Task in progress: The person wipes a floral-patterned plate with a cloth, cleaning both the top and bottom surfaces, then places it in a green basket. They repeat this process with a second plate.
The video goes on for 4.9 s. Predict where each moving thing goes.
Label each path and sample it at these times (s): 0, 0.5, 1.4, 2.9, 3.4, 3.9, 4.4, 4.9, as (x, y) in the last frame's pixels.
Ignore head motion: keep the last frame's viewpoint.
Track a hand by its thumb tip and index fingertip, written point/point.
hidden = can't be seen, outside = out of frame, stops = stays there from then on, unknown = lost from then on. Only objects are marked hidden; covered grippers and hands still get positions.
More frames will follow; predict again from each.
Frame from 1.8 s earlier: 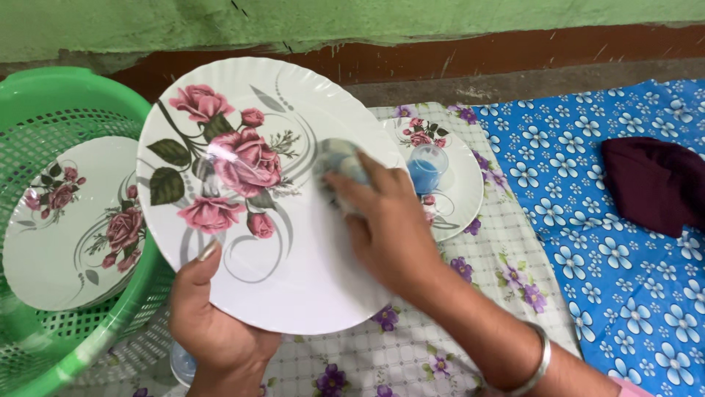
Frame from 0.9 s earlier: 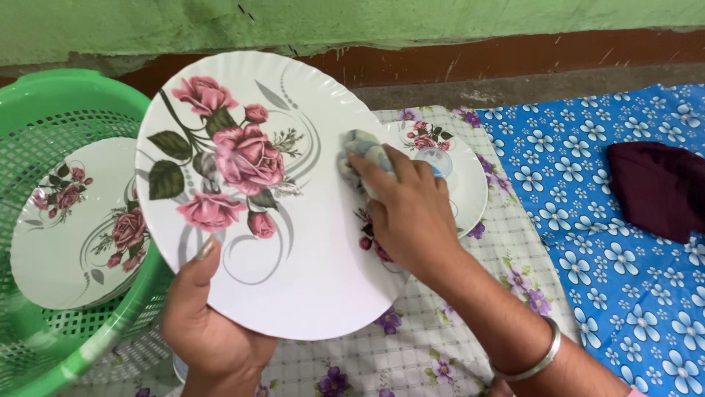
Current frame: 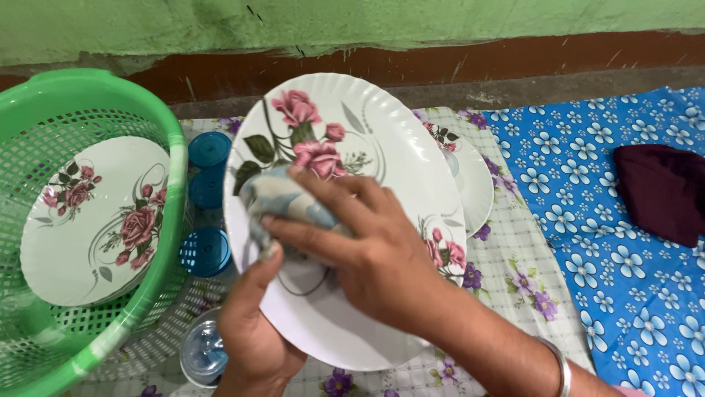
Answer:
white plate with pink rose pattern: (345, 218) (294, 203) (267, 200) (266, 205) (265, 206) (268, 208) (263, 197) (261, 203)
blue and cream patterned cloth: (289, 207) (376, 159) (328, 224) (312, 240) (309, 240) (309, 231) (301, 226) (295, 229)
left hand: (266, 263)/(295, 230) (229, 259)/(236, 214) (154, 213)/(172, 164) (149, 215)/(166, 168) (149, 217)/(166, 167) (164, 218)/(179, 172) (215, 242)/(220, 198) (208, 243)/(210, 199)
right hand: (311, 246)/(277, 228) (397, 202)/(361, 160) (376, 275)/(322, 233) (352, 274)/(315, 259) (349, 276)/(313, 261) (343, 274)/(309, 258) (328, 277)/(303, 259) (322, 282)/(294, 262)

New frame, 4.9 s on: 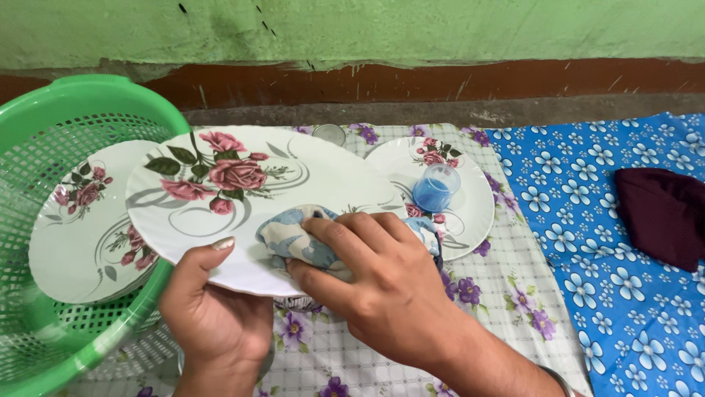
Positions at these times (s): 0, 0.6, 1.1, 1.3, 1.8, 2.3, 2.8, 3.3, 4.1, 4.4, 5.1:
white plate with pink rose pattern: (268, 210) (258, 209) (276, 224) (285, 234) (283, 239) (299, 201) (306, 180) (344, 200) (356, 206) (338, 197) (345, 199)
blue and cream patterned cloth: (300, 236) (307, 240) (325, 235) (318, 245) (343, 234) (486, 100) (301, 220) (366, 159) (334, 190) (397, 151) (306, 214)
left hand: (216, 246)/(219, 204) (163, 229)/(184, 195) (157, 240)/(191, 191) (159, 230)/(196, 192) (94, 207)/(135, 177) (187, 247)/(192, 228) (197, 219)/(218, 204) (235, 228)/(259, 216) (257, 235)/(282, 224) (228, 226)/(246, 212) (238, 235)/(269, 216)
right hand: (323, 289)/(298, 268) (342, 276)/(304, 260) (358, 266)/(325, 262) (357, 286)/(317, 276) (389, 291)/(353, 265) (444, 157)/(463, 118) (320, 262)/(285, 240) (396, 202)/(351, 161) (343, 217)/(311, 204) (424, 193)/(382, 144) (319, 256)/(288, 239)

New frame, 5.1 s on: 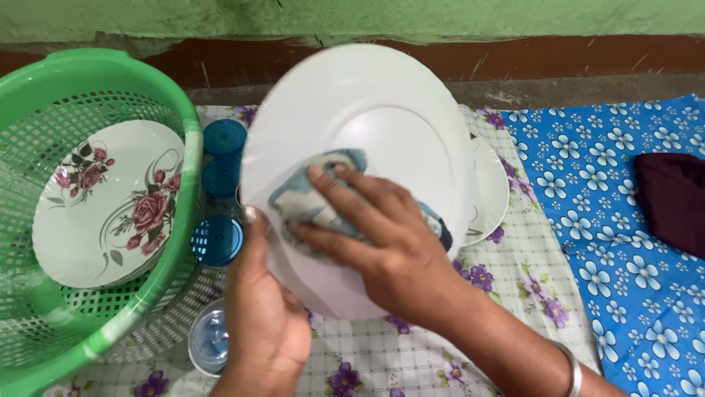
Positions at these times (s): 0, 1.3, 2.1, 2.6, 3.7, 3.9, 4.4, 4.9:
white plate with pink rose pattern: (358, 182) (374, 189) (305, 160) (367, 190) (363, 191) (360, 187) (356, 181) (252, 211)
blue and cream patterned cloth: (319, 198) (328, 183) (304, 217) (378, 145) (406, 134) (358, 156) (311, 200) (163, 234)
left hand: (247, 219)/(278, 200) (265, 220)/(293, 205) (189, 211)/(222, 188) (267, 216)/(291, 201) (266, 218)/(291, 206) (259, 217)/(282, 204) (244, 211)/(281, 195) (107, 246)/(148, 212)
right hand: (333, 242)/(301, 225) (333, 231)/(310, 209) (322, 269)/(277, 250) (382, 181)/(351, 151) (406, 185)/(384, 133) (366, 201)/(330, 175) (331, 256)/(290, 239) (196, 310)/(111, 289)

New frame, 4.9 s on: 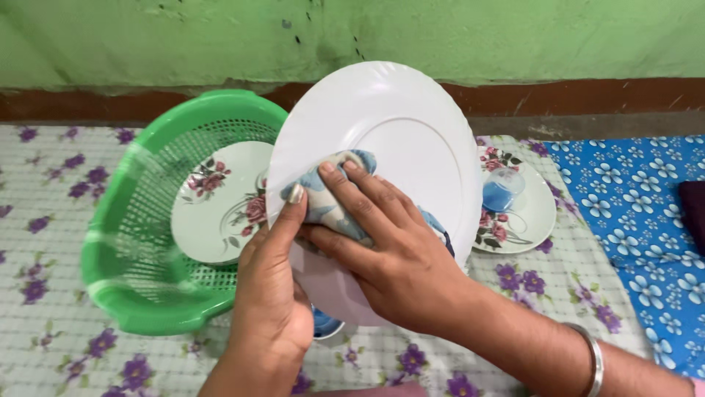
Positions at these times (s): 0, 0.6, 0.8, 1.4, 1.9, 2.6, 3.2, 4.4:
white plate with pink rose pattern: (374, 192) (339, 211) (361, 225) (400, 237) (330, 220) (297, 179) (352, 180) (273, 193)
blue and cream patterned cloth: (333, 196) (308, 232) (343, 257) (398, 268) (309, 229) (264, 169) (346, 138) (267, 171)
left hand: (293, 205)/(301, 192) (249, 238)/(252, 219) (276, 265)/(277, 243) (304, 281)/(306, 256) (227, 243)/(249, 234) (199, 199)/(227, 188) (253, 190)/(270, 175) (178, 226)/(209, 213)
right hand: (345, 251)/(304, 227) (384, 303)/(271, 281) (406, 324)/(318, 311) (498, 320)/(395, 315) (400, 275)/(301, 260) (282, 216)/(241, 178) (356, 186)/(329, 130) (284, 279)/(257, 194)

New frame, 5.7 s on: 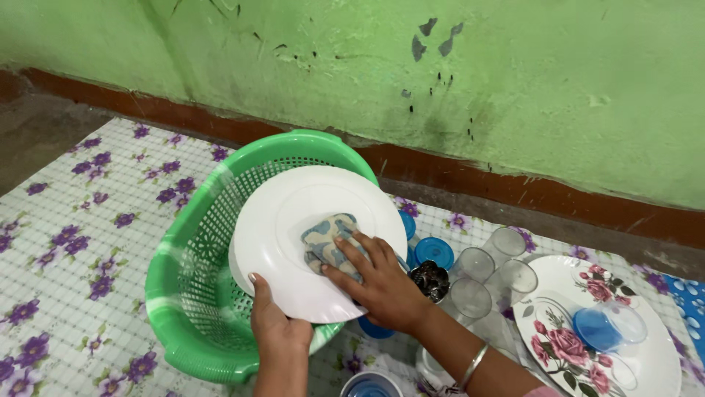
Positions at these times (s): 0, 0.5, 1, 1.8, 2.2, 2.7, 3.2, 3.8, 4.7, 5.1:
white plate with pink rose pattern: (319, 243) (307, 218) (305, 213) (280, 218) (285, 210) (279, 203) (274, 217) (293, 216) (339, 228) (329, 198)
blue and cream patterned cloth: (333, 243) (315, 216) (315, 213) (293, 221) (293, 210) (281, 205) (280, 222) (310, 214) (371, 211) (342, 177)
left hand: (252, 276)/(275, 265) (244, 248)/(260, 241) (240, 239)/(259, 232) (226, 273)/(246, 256) (223, 243)/(241, 235) (214, 229)/(229, 222) (195, 241)/(218, 229) (189, 221)/(223, 213) (236, 257)/(262, 231) (237, 211)/(258, 200)
right hand: (358, 298)/(324, 266) (340, 259)/(310, 236) (335, 254)/(306, 233) (319, 259)/(293, 249) (316, 246)/(288, 230) (300, 243)/(271, 223) (294, 277)/(269, 243) (329, 259)/(298, 229) (385, 265)/(349, 229) (357, 217)/(326, 193)

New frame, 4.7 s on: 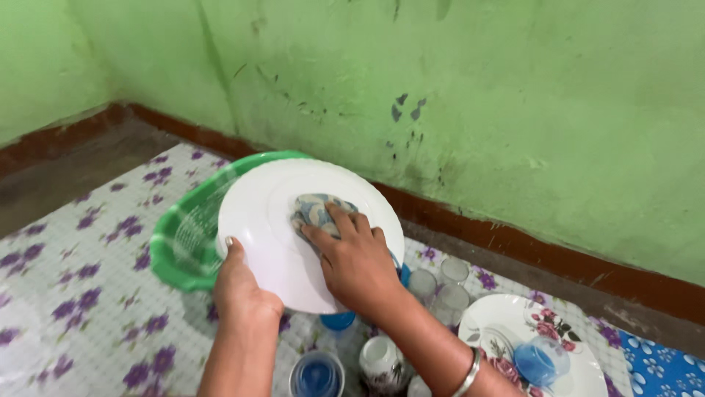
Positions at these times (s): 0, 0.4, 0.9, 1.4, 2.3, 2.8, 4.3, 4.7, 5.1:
white plate with pink rose pattern: (311, 235) (312, 215) (273, 217) (297, 217) (274, 219) (275, 217) (235, 219) stops
blue and cream patterned cloth: (322, 217) (316, 196) (247, 194) (282, 199) (266, 198) (257, 206) (277, 187) (217, 212) (261, 179)
left hand: (230, 240)/(255, 228) (241, 213)/(260, 209) (196, 218)/(223, 215) (212, 215)/(243, 201) (218, 225)/(241, 211) (198, 218)/(234, 197) (172, 240)/(204, 217) (160, 238)/(193, 210) (179, 246)/(196, 221)
right hand: (326, 256)/(304, 227) (322, 226)/(303, 206) (266, 227)/(238, 211) (305, 234)/(276, 215) (277, 235)/(254, 211) (269, 245)/(245, 219) (275, 202)/(269, 181) (223, 244)/(202, 216) (261, 199)/(251, 175)

